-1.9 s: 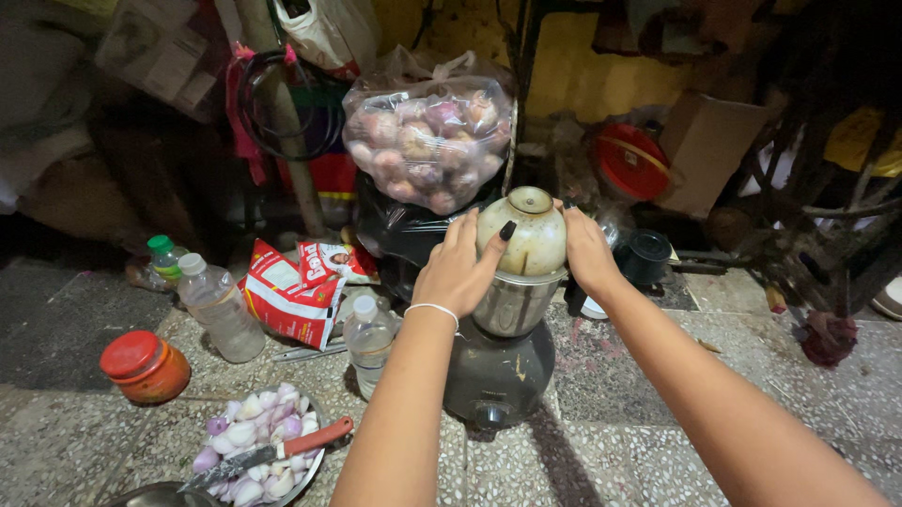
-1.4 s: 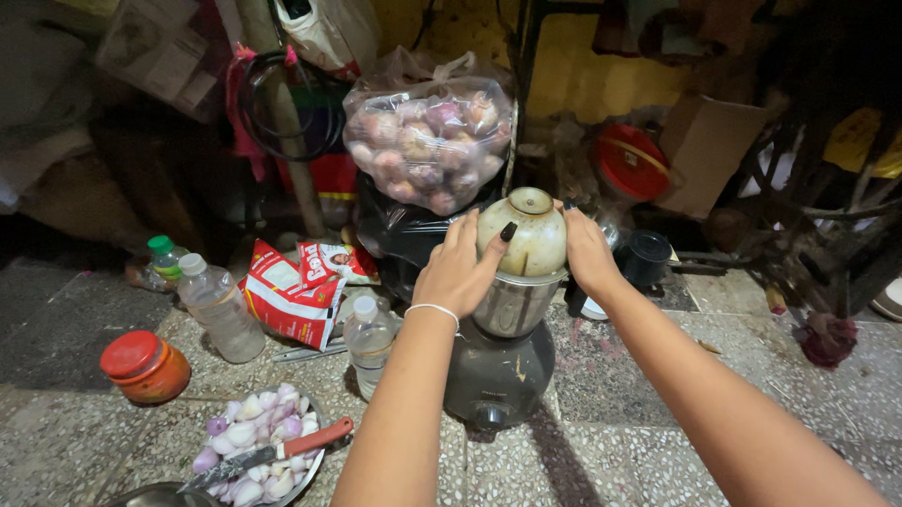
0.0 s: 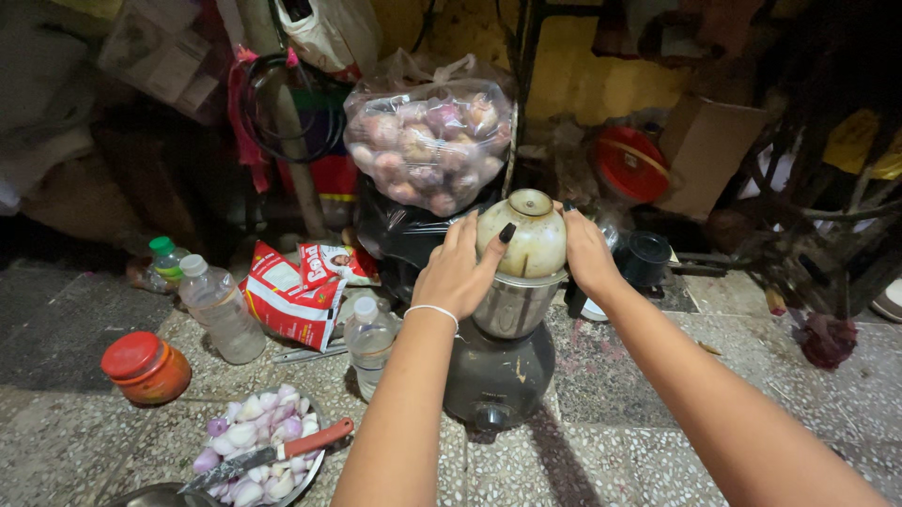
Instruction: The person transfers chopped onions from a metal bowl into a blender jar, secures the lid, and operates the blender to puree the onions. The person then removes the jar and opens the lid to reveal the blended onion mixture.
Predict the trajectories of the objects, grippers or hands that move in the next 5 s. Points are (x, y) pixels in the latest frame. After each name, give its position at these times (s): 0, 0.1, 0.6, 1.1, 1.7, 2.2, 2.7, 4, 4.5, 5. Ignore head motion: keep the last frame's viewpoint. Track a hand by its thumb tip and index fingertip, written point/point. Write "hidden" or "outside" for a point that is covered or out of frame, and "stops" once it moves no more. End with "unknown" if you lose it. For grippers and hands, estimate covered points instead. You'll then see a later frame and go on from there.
right hand: (572, 208)/(546, 214) (573, 208)/(548, 216) (573, 209)/(553, 220) (572, 210)/(550, 217) (573, 209)/(546, 211) (574, 210)/(549, 211) (575, 210)/(548, 211) (574, 209)/(549, 215) (592, 237)/(600, 218) (500, 433)/(503, 450)

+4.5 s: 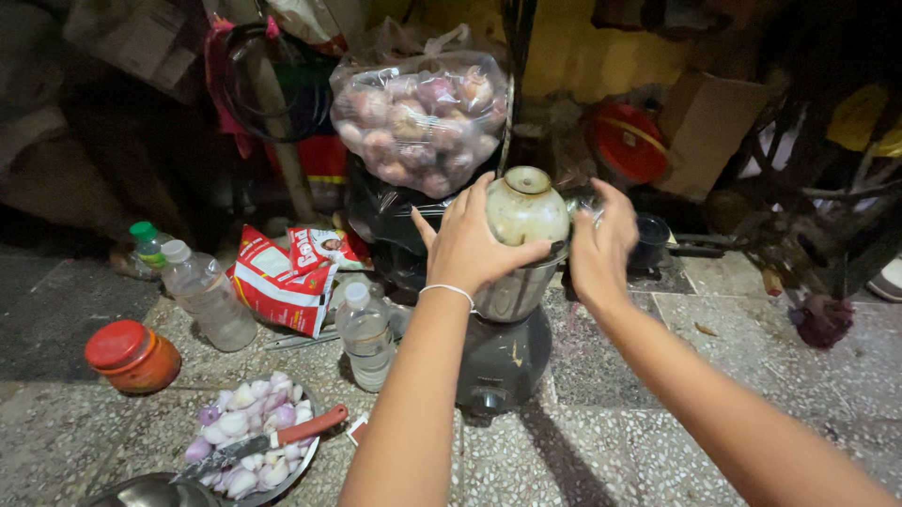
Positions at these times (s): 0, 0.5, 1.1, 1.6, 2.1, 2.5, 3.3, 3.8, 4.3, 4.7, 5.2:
steel blender jar with black handle: (517, 279) (517, 278) (515, 275) (513, 276) (516, 278) (514, 279) (518, 274) (495, 274) (383, 369) (294, 502) (354, 506)
translucent domed blender lid: (524, 214) (528, 211) (526, 207) (523, 208) (526, 210) (523, 210) (524, 209) (485, 214) (358, 285) (261, 440) (337, 437)
fluted steel bowl: (152, 494) (152, 494) (152, 494) (152, 494) (152, 494) (152, 494) (152, 494) (152, 494) (152, 494) (152, 494) outside
left hand: (548, 251)/(484, 171) (548, 259)/(493, 169) (547, 256)/(488, 165) (545, 255)/(486, 167) (546, 253)/(488, 167) (543, 253)/(468, 179) (548, 250)/(473, 196) (513, 276)/(414, 209) (340, 376)/(226, 247) outside/(129, 435) outside
right hand: (589, 218)/(597, 197) (493, 415)/(497, 431) (473, 395)/(491, 427) (539, 413)/(568, 417) (591, 257)/(590, 198) (563, 265)/(576, 214) (567, 267)/(573, 214) (540, 232)/(532, 184) (451, 332)/(423, 238) (352, 469)/(323, 375) (411, 491)/(386, 392)

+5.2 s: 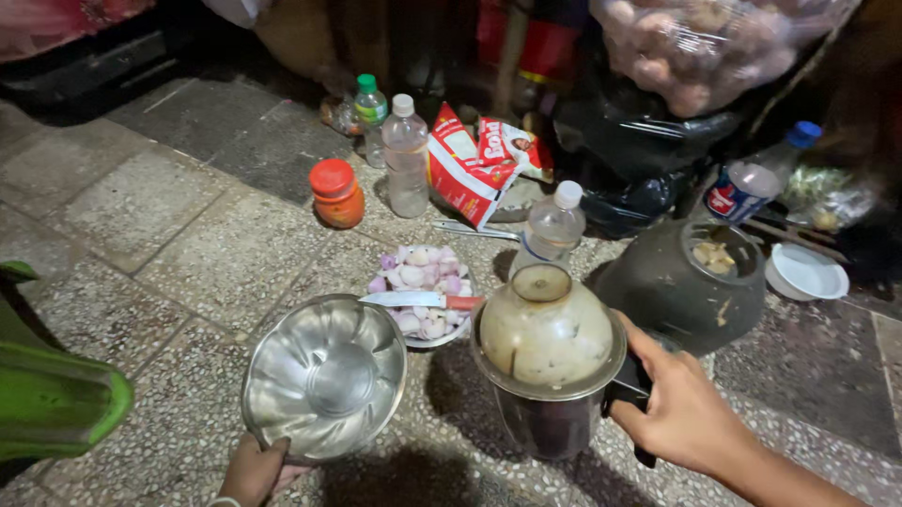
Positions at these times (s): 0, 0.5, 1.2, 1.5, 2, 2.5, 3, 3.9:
steel blender jar with black handle: (548, 394) (576, 395) (494, 373) (499, 384) (492, 374) (502, 404) (493, 381) (507, 371)
translucent domed blender lid: (547, 330) (595, 317) (498, 310) (508, 331) (498, 324) (516, 363) (497, 337) (525, 328)
fluted steel bowl: (326, 377) (459, 413) (500, 419) stops
left hand: (286, 438)/(286, 430) (405, 432)/(408, 427) (453, 356)/(481, 354) (460, 361)/(458, 343) (451, 352)/(453, 330) (457, 417)/(459, 415) (478, 409)/(477, 409) (491, 362)/(490, 382)
right hand: (615, 406)/(603, 309) (658, 408)/(657, 309) (499, 429)/(564, 339) (480, 426)/(554, 376) (560, 405)/(562, 372) (547, 318)/(529, 323) (545, 291)/(517, 302) (576, 289)/(539, 289)

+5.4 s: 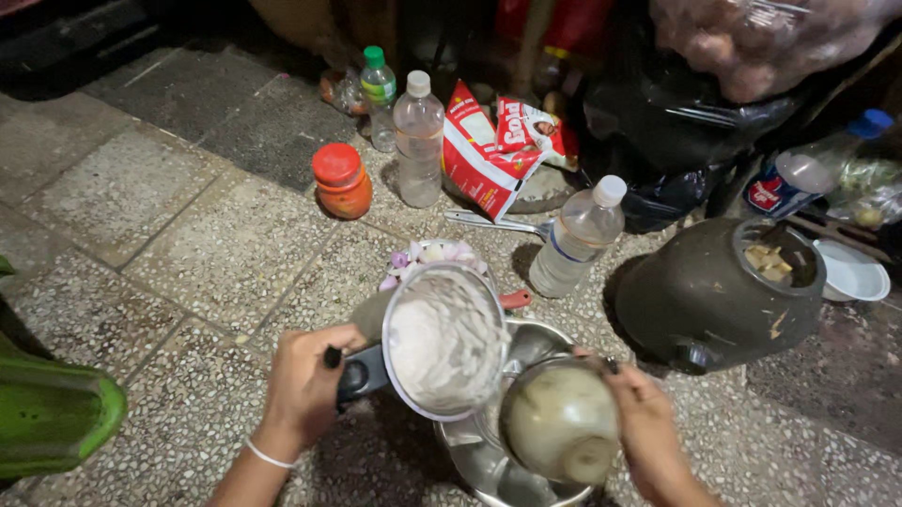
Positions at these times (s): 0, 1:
steel blender jar with black handle: (430, 338) (452, 350)
translucent domed blender lid: (561, 421) (524, 408)
left hand: (342, 348)/(351, 358) (368, 347)/(372, 362)
right hand: (615, 371)/(593, 369) (551, 363)/(549, 359)

